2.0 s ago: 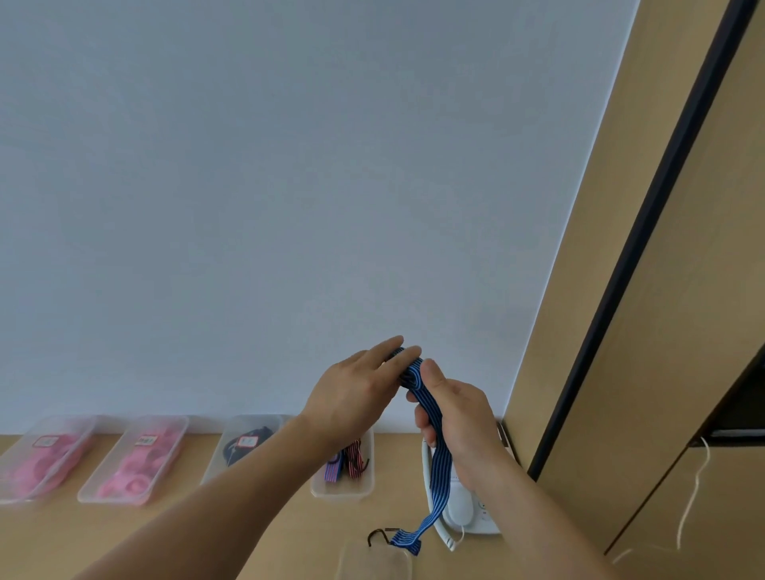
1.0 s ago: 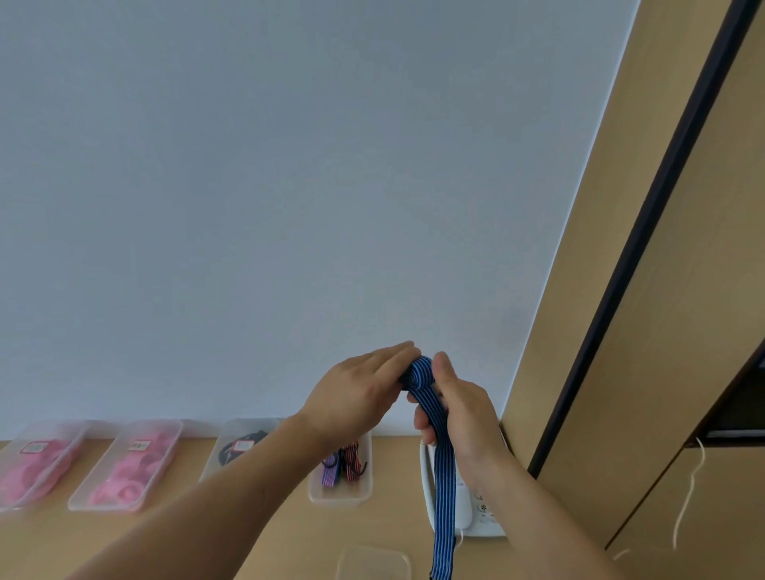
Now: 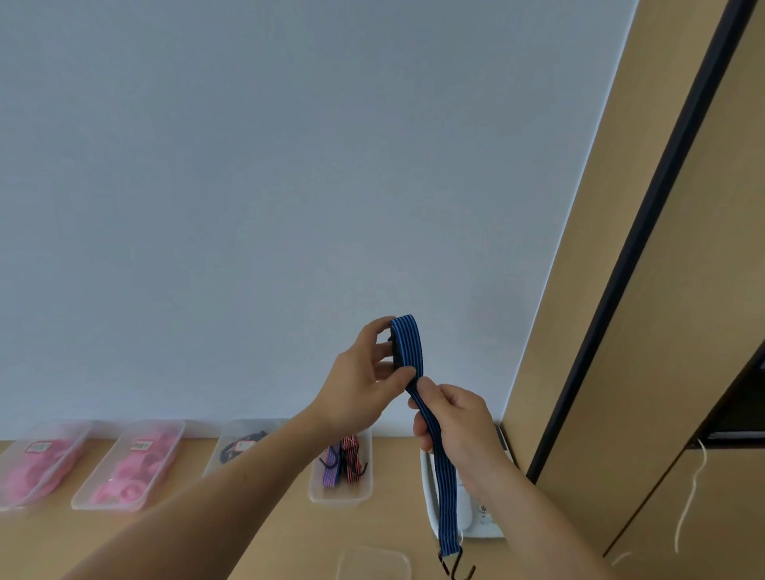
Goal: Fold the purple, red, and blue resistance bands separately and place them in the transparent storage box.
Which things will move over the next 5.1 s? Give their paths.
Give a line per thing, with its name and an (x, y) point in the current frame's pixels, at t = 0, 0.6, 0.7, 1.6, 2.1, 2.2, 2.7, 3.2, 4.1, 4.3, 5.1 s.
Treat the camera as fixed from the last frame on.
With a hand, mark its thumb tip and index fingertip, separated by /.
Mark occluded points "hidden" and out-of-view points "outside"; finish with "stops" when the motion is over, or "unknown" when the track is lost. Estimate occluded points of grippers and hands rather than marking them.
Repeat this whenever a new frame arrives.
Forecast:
blue striped resistance band: (418, 392) (425, 406) (423, 402) (422, 402) (411, 398) (408, 388) (409, 380) (406, 380) (419, 411) (428, 389) (397, 437)
left hand: (410, 366)/(399, 320) (390, 375)/(413, 340) (394, 376)/(388, 326) (404, 387)/(413, 351) (384, 377)/(400, 336) (382, 375)/(379, 337) (412, 373)/(411, 362) (406, 357)/(406, 364) (398, 410)/(425, 369) (408, 407)/(430, 360) (380, 432)/(394, 421)
right hand: (421, 378)/(408, 410) (427, 368)/(401, 404) (425, 373)/(403, 399) (442, 362)/(402, 409) (416, 371)/(396, 398) (416, 375)/(401, 397) (398, 401)/(401, 396) (401, 412)/(404, 420) (418, 377)/(389, 401) (413, 403)/(415, 383) (401, 433)/(407, 432)

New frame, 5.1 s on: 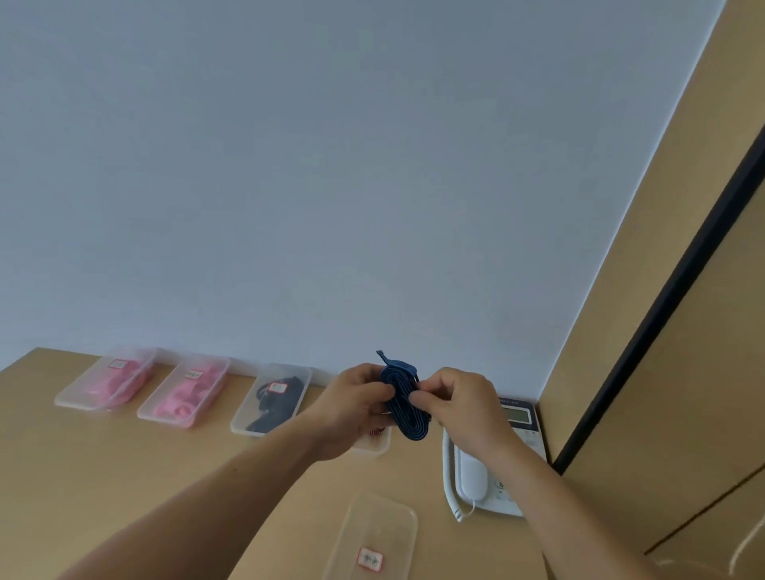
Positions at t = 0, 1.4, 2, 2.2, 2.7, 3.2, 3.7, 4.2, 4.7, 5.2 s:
blue striped resistance band: (405, 399) (359, 427) (360, 433) stops
left hand: (389, 392)/(405, 383) (348, 444)/(356, 399) (346, 438)/(350, 425) (347, 434)/(347, 432) (355, 426)/(354, 426) (360, 424)/(360, 425) (364, 414)/(353, 413) (360, 414)/(361, 413) (357, 417)/(353, 422) (349, 414)/(350, 417)
right hand: (410, 396)/(415, 396) (361, 423)/(358, 421) (351, 416)/(355, 419) (366, 421)/(369, 420) (376, 428)/(368, 426) (374, 427)/(366, 423) (380, 433)/(368, 432) (371, 426)/(368, 424) stops

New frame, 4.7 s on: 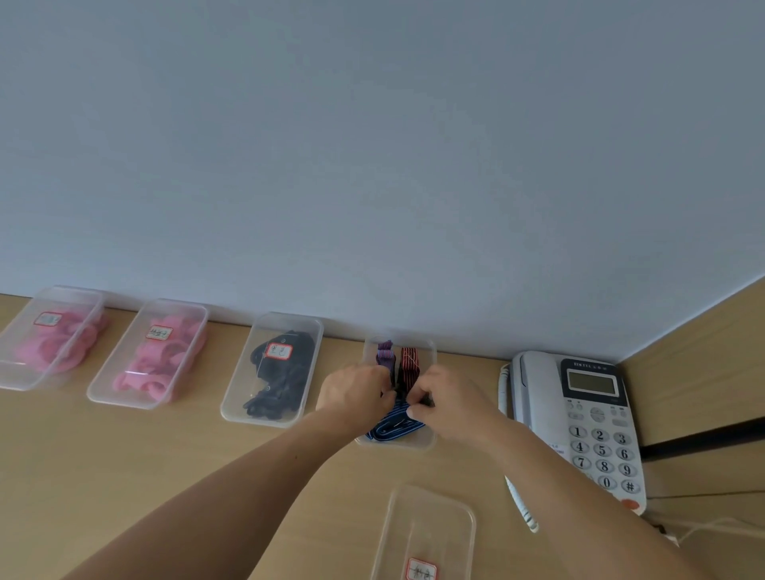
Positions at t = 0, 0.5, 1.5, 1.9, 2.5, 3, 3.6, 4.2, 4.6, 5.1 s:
transparent box lid with label: (423, 551) (423, 551) (419, 579) outside (404, 571) (406, 445) (393, 381) (395, 395) stops
left hand: (390, 386)/(384, 389) (381, 384)/(381, 386) (386, 541)/(399, 518) (362, 557)/(373, 522) (357, 539)/(366, 500) (362, 411)/(362, 426) (359, 355)/(364, 363) (358, 368)/(362, 378) (360, 364)/(359, 353) (409, 379)/(401, 370)
right hand: (412, 405)/(407, 400) (409, 403)/(403, 395) (407, 574)/(470, 566) outside/(473, 577) (385, 570)/(447, 560) (427, 422)/(430, 427) (413, 356)/(425, 370) (422, 369)/(434, 389) (421, 366)/(439, 374) (418, 369)/(433, 374)

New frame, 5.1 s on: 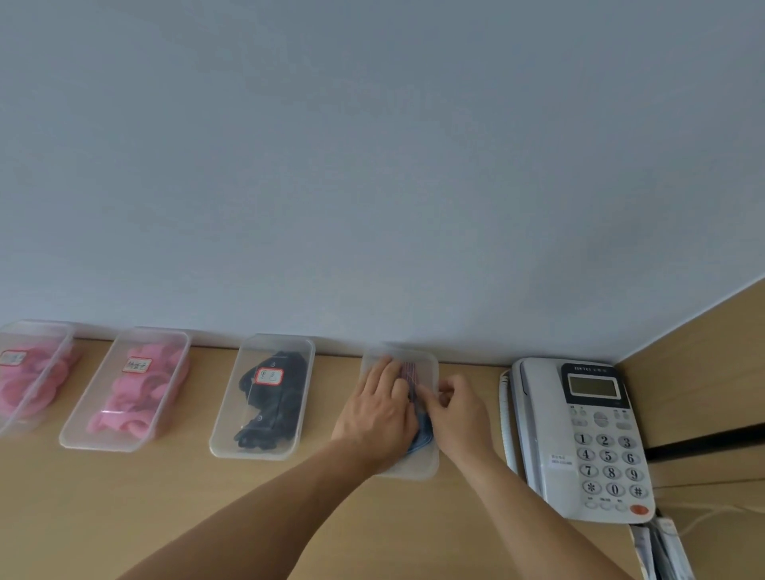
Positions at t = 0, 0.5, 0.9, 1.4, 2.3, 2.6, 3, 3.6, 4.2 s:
left hand: (410, 398)/(400, 386) (435, 418)/(416, 361) (436, 417)/(427, 364) (423, 400)/(424, 359) (420, 400)/(424, 360) (420, 400)/(424, 361) (419, 397)/(422, 359) (407, 400)/(392, 350) (404, 405)/(391, 360)
right hand: (418, 385)/(434, 389) (429, 389)/(430, 392) (431, 381)/(433, 399) (433, 377)/(431, 388) (434, 403)/(439, 424) (434, 414)/(436, 437) (430, 447)/(433, 455) (419, 459)/(424, 466) (428, 431)/(431, 441)

